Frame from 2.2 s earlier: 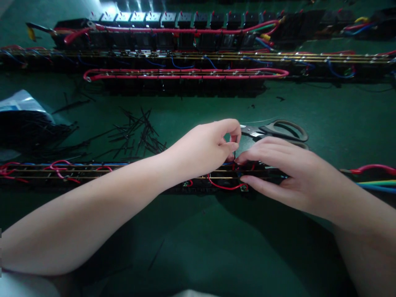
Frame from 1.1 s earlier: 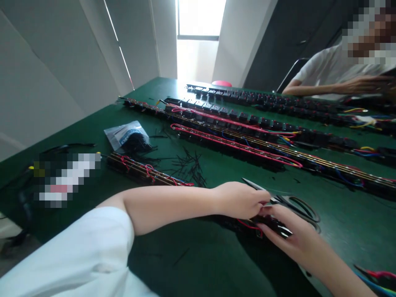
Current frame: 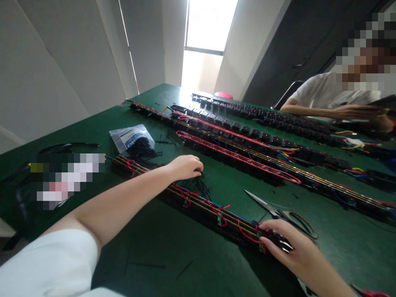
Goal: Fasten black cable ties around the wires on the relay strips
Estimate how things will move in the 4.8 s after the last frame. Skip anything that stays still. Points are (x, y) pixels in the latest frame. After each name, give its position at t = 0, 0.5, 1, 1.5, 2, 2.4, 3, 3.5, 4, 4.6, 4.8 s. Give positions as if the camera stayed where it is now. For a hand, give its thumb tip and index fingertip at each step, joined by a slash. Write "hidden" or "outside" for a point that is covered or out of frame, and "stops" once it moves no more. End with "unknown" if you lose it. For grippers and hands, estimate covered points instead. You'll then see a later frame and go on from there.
black cable tie: hidden hidden hidden (203, 173) (227, 180) (272, 218) (275, 230) (303, 236) (296, 235) (293, 240) (295, 243)
left hand: (202, 176)/(203, 169) (202, 180)/(203, 172) (203, 178)/(205, 170) (202, 168)/(205, 171) (226, 180)/(231, 179) (262, 219)/(271, 208) (271, 231)/(282, 221) (266, 264)/(264, 230) (258, 261)/(275, 237) (255, 255)/(271, 239) (255, 255)/(275, 241)
right hand: (262, 237)/(258, 228) (265, 237)/(259, 230) (263, 237)/(257, 231) (262, 238)/(256, 231) (266, 234)/(260, 230) (277, 233)/(273, 226) (274, 233)/(274, 229) (311, 225)/(314, 229) (301, 224)/(307, 227) (298, 225)/(303, 228) (297, 225)/(302, 228)

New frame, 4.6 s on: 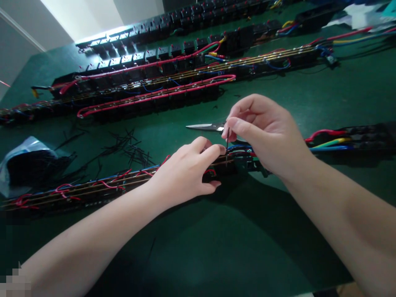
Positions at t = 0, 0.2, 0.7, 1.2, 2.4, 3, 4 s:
black cable tie: (227, 142) (229, 143) (227, 138) (217, 140) (208, 149) (208, 151) (210, 153)
left hand: (214, 178)/(221, 153) (214, 178)/(224, 153) (215, 179)/(223, 146) (213, 178)/(209, 160) (205, 175)/(211, 176) (208, 173)/(209, 175) (210, 168)/(214, 171)
right hand: (225, 121)/(230, 121) (224, 122)/(229, 122) (223, 117)/(230, 117) (216, 124)/(223, 124) (209, 144)/(211, 146) (209, 147)/(211, 148) (211, 156)/(211, 157)

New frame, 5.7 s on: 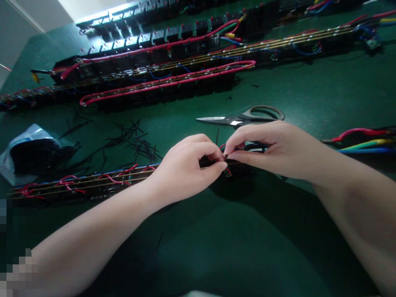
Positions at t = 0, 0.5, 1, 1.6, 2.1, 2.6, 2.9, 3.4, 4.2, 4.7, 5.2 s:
black cable tie: (225, 157) (225, 156) (225, 157) (224, 157) (224, 158) (228, 158) (228, 168) (226, 168) (226, 169) stops
left hand: (221, 162)/(220, 168) (221, 161)/(221, 166) (221, 161)/(222, 166) (222, 157)/(220, 159) (222, 161)/(218, 163) (220, 164)/(221, 168) (229, 170)/(220, 178) (228, 174)/(218, 187) (230, 178)/(218, 190) (231, 183)/(220, 194) (231, 182)/(222, 192)
right hand: (230, 158)/(227, 158) (230, 156)/(227, 157) (231, 155)/(229, 158) (229, 154)/(226, 160) (233, 151)/(223, 159) (238, 155)/(234, 159) (226, 172)/(225, 168) (227, 170)/(223, 167) (227, 167)/(227, 167) (229, 171)/(222, 167) (229, 174)/(224, 169)

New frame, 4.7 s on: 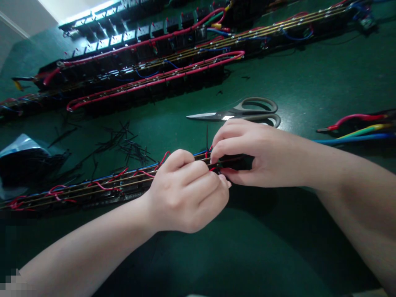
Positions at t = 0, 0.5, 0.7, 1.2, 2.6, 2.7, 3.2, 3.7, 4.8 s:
scissors with black and grey handles: (231, 116) (231, 116) (231, 116) (231, 116) (231, 116) (231, 116) (231, 116) (236, 114) (294, 103)
black cable tie: (218, 169) (219, 169) (218, 168) (212, 165) (214, 169) (213, 169) (214, 169) (218, 170) (200, 192)
left hand: (223, 181)/(212, 194) (223, 181)/(215, 192) (220, 180)/(221, 191) (211, 181)/(223, 192) (226, 193)/(224, 188) (227, 194)/(225, 189) (229, 190)/(221, 188) (232, 192)/(217, 190) (200, 131)/(207, 136)
right hand: (220, 169)/(214, 165) (221, 172)/(216, 167) (218, 172)/(215, 168) (219, 168)/(219, 170) (219, 164)/(214, 163) (219, 163)/(215, 163) (217, 161)/(214, 164) (250, 107)/(242, 103) (266, 130)/(292, 104)

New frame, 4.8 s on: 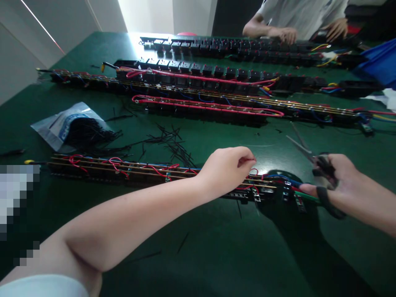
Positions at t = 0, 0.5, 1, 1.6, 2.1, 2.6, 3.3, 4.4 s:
scissors with black and grey handles: (319, 166) (299, 197) (283, 192) (280, 187) hidden hidden (315, 228) (313, 228)
black cable tie: (250, 167) (249, 169) (249, 171) (248, 169) (247, 160) hidden hidden hidden
black cable tie: (239, 210) (239, 210) (239, 210) (239, 210) (239, 210) (245, 203) (253, 194) (254, 193)
left hand: (251, 161)/(254, 166) (251, 161)/(253, 168) (254, 163)/(258, 171) (250, 160)/(254, 168) (241, 151)/(248, 147) (269, 202)/(272, 204) (269, 217)/(257, 214) (272, 220)/(250, 220)
right hand: (293, 178)/(316, 166) (295, 215)/(313, 204) (274, 204)/(297, 194) (285, 198)/(299, 190) unknown

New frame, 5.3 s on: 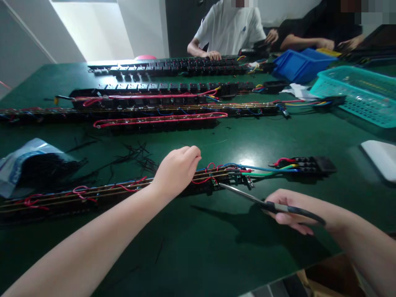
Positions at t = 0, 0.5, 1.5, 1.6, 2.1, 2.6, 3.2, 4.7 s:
scissors with black and grey handles: (267, 206) (276, 193) (215, 145) stops
black cable tie: (201, 158) (185, 153) hidden hidden hidden hidden hidden hidden
left hand: (196, 157)/(197, 161) (181, 154)/(184, 152) (182, 153)/(186, 157) (182, 152)/(185, 156) (122, 149)/(128, 149) (136, 168)/(141, 174) (130, 156)/(130, 154) (170, 136)/(170, 134)
right hand: (273, 223)/(282, 221) (276, 208)/(274, 207) (220, 145)/(220, 142) (220, 146)/(220, 144) stops

